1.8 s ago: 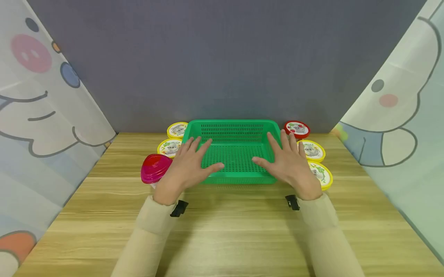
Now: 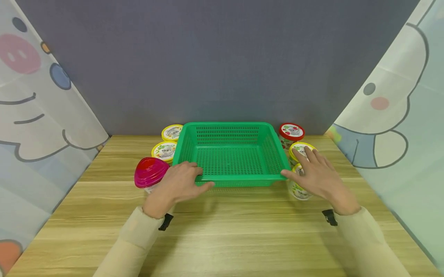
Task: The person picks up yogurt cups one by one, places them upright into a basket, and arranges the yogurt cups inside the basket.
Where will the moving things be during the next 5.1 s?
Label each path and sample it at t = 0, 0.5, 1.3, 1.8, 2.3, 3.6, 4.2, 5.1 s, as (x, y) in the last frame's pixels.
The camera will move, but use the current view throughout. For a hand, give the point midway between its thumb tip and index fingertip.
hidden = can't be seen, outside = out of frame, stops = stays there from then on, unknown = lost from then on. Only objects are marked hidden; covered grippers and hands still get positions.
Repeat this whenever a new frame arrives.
yellow-lidded yogurt cup: (304, 185) (304, 185) (304, 185) (303, 184) (302, 185) (302, 183) (304, 174) (302, 160)
right hand: (292, 162) (295, 168) (295, 175) (296, 177) (297, 178) (299, 176) (304, 166) (301, 151)

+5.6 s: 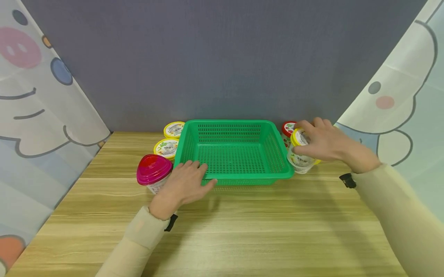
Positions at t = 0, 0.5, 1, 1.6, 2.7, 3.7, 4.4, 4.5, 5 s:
yellow-lidded yogurt cup: (302, 148) (291, 140) (278, 135) (266, 132) (256, 138) (254, 144) stops
right hand: (299, 138) (287, 130) (273, 125) (260, 122) (248, 131) (245, 137) (245, 134) (246, 133) (251, 127)

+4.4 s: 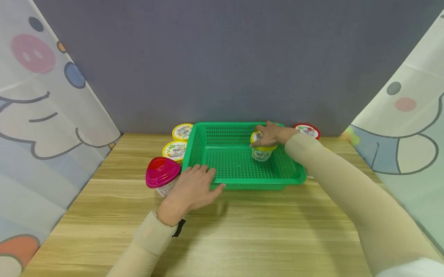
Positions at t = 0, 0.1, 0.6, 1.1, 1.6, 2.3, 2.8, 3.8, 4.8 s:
right hand: (254, 137) (255, 136) (260, 129) (271, 130) (283, 132) (301, 137) (312, 142) (306, 156) (312, 150)

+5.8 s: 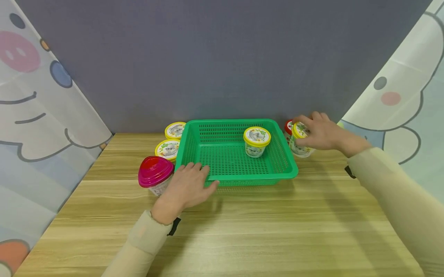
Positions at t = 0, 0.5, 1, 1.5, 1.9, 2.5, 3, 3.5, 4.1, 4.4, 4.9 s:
yellow-lidded yogurt cup: (303, 140) (300, 135) (287, 136) (274, 143) (267, 151) (265, 158) (264, 160) stops
right hand: (299, 131) (295, 126) (282, 127) (267, 137) (260, 147) (257, 158) (255, 162) (253, 165) (251, 165) (251, 162) (254, 157)

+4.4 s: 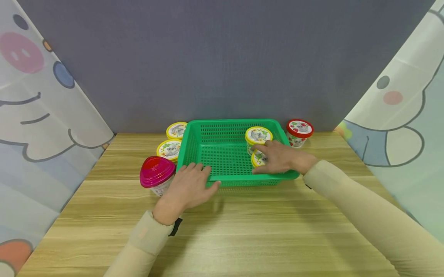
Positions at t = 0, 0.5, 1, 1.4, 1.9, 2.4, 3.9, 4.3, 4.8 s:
right hand: (252, 163) (255, 157) (258, 146) (259, 140) unknown

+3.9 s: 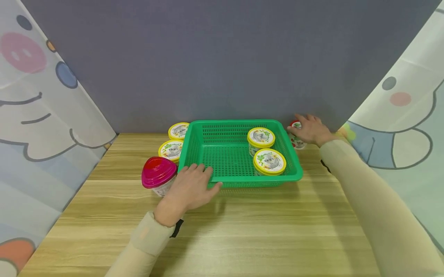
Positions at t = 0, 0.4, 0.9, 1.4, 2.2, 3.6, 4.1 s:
red-lidded yogurt cup: (300, 135) (300, 135) (298, 135) (299, 139) (301, 146) (303, 132) (297, 127)
right hand: (295, 119) (295, 119) (294, 123) (295, 128) (292, 137) (299, 123) (294, 117)

